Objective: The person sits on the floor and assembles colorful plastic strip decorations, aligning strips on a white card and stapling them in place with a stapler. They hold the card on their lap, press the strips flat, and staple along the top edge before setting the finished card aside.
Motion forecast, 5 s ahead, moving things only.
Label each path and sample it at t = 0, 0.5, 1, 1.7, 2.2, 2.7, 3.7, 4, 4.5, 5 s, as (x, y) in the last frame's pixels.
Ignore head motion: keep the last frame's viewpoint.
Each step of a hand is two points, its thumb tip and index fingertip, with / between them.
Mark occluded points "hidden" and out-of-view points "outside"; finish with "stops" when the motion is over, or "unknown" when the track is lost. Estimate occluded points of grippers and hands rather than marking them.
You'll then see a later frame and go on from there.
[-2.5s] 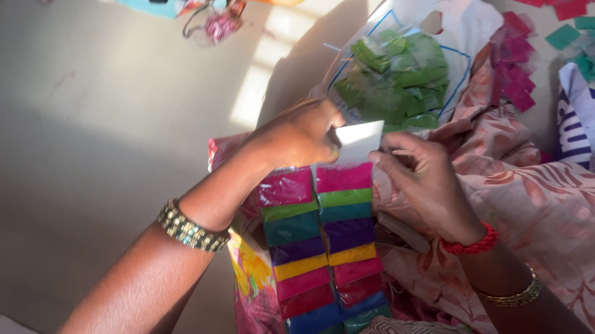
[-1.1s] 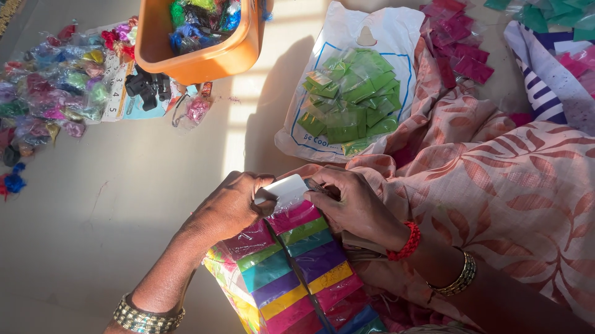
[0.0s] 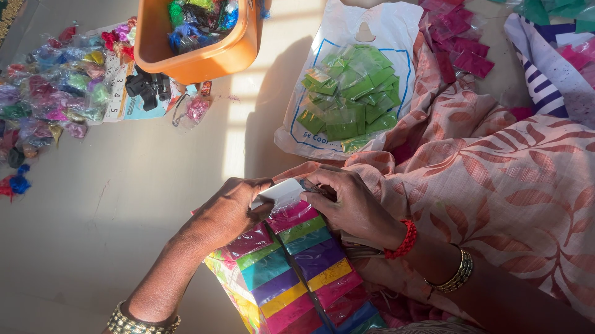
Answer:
white card with colorful packets: (294, 271) (293, 271) (294, 273) (294, 273) (295, 272) (294, 266) (275, 272) (272, 272) stops
small metal tool: (314, 188) (314, 189) (314, 189) (314, 189) (314, 188) (309, 180) (281, 216) (276, 213) stops
left hand: (274, 207)/(280, 183) (273, 208)/(278, 184) (271, 211)/(280, 184) (273, 212)/(285, 184) (273, 218)/(280, 183) (271, 200)/(275, 183) (260, 205)/(270, 188) (258, 207)/(272, 185) (250, 213)/(270, 187) (253, 213)/(269, 191)
right hand: (304, 198)/(306, 191) (305, 200)/(305, 191) (305, 201)/(307, 192) (305, 200)/(307, 192) (305, 199)/(305, 191) (305, 194)/(303, 179) (292, 232)/(266, 216) (287, 225)/(264, 212) stops

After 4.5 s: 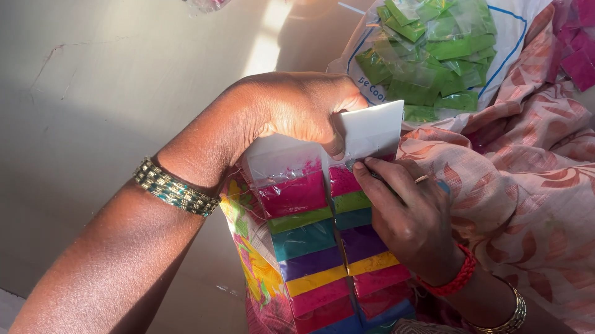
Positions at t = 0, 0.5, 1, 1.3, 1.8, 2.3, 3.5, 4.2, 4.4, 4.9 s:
left hand: (335, 161)/(363, 138) (336, 162)/(358, 142) (336, 162)/(358, 142) (332, 159)/(356, 133) (333, 159)/(352, 130) (333, 159)/(352, 123) (332, 162)/(352, 132) (334, 160)/(355, 129) (332, 161)/(351, 144) (333, 164)/(352, 136)
right hand: (377, 188)/(359, 166) (377, 189)/(361, 164) (384, 175)/(368, 153) (385, 196)/(362, 171) (379, 192)/(357, 167) (378, 191)/(355, 169) (378, 190)/(354, 166) (378, 191)/(356, 168) (378, 188)/(356, 168) (378, 183)/(356, 166)

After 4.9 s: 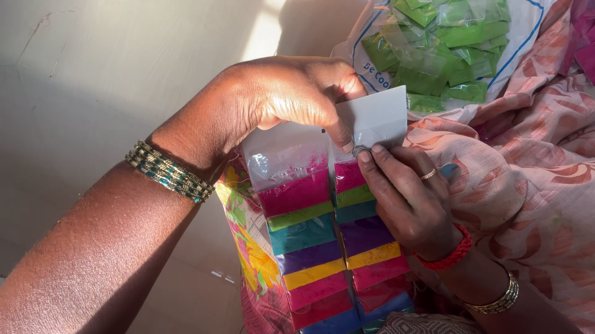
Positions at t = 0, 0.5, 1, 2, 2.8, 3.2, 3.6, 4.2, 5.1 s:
white card with colorful packets: (338, 229) (336, 230) (332, 228) (332, 258) (340, 257) (342, 221) (352, 226) (297, 209) (159, 223)
small metal tool: (370, 155) (399, 145) (432, 133) (483, 134) (482, 186) (508, 209) (497, 212) (499, 209) (493, 196)
left hand: (342, 151)/(361, 124) (341, 143)/(361, 116) (345, 155)/(367, 118) (369, 268)/(378, 239) (351, 258)/(365, 237) (250, 158)/(228, 130) (301, 174)/(303, 165) (189, 173)/(190, 165) (91, 185)/(100, 175)
right hand: (385, 173)/(365, 153) (392, 176)/(373, 153) (434, 146)/(435, 127) (478, 147)/(479, 126) (490, 195)/(483, 174) (508, 219)/(506, 196) (495, 222)/(497, 204) (496, 220)/(499, 203) (491, 205)/(492, 190)

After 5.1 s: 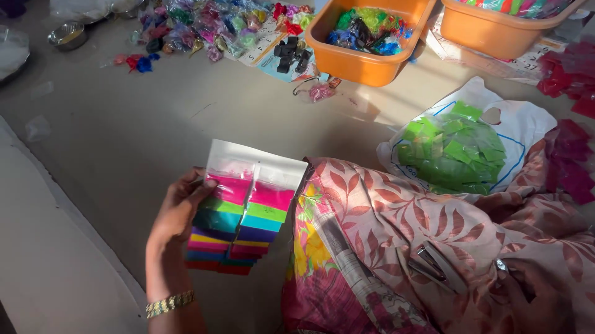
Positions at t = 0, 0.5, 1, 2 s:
white card with colorful packets: (242, 212) (263, 193) (260, 196) (247, 199)
small metal tool: (503, 268) (511, 268) (519, 268) (498, 276)
left hand: (211, 182)/(216, 179) (246, 156)/(249, 151) (296, 225)/(290, 215) (286, 163)/(289, 160)

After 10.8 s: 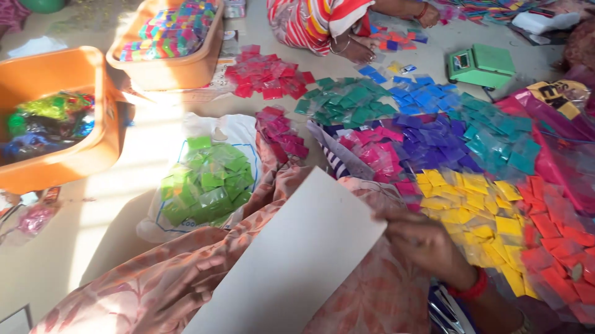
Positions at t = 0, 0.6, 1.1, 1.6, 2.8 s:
blank white card: (284, 260) (282, 244) (265, 270) (269, 289) (286, 278)
left hand: (202, 296)/(216, 261) (224, 330)/(231, 305) unknown
right hand: (391, 239)/(383, 231) (321, 234)/(311, 212) (302, 289)/(300, 250) (311, 296)/(309, 269) (321, 288)/(314, 264)

